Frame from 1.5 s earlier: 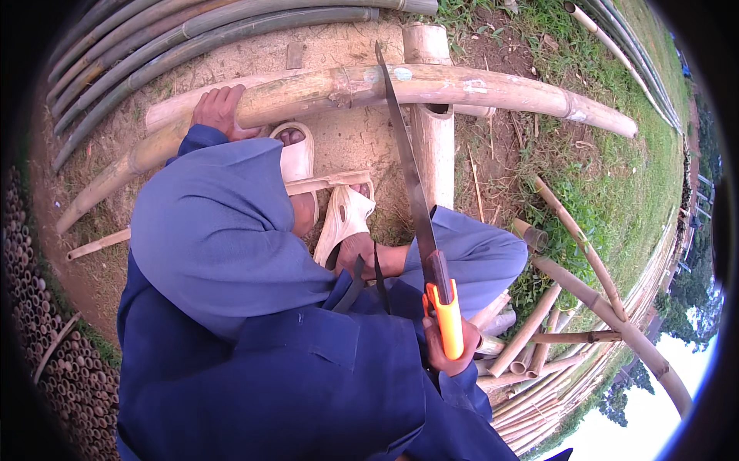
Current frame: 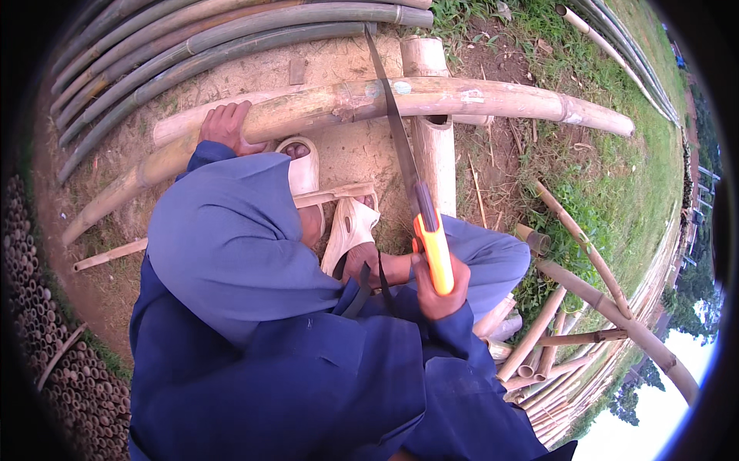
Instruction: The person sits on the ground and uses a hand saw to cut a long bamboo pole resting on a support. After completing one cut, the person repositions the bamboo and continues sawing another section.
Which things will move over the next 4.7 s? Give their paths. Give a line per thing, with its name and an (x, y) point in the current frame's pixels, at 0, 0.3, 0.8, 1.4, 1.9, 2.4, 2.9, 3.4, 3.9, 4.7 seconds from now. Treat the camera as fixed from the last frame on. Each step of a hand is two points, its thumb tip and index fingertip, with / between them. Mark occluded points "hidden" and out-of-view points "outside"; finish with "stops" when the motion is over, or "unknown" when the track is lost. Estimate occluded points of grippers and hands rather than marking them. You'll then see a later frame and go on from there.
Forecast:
hand saw with orange handle: (412, 179) (427, 237) (428, 244) (420, 171) (454, 181) (427, 175) (414, 167) (421, 188) (435, 232) (435, 236)
long pale bamboo pole: (344, 101) (349, 99) (349, 98) (358, 101) (365, 104) (352, 98) (350, 91) stops
right hand: (418, 262)/(419, 251) (430, 316)/(438, 289) (432, 318)/(439, 295) (423, 258)/(429, 240) (454, 269)/(457, 250) (425, 263)/(430, 247) (414, 264)/(417, 260) (419, 279)/(422, 264) (433, 303)/(435, 284) (435, 311)/(437, 293)

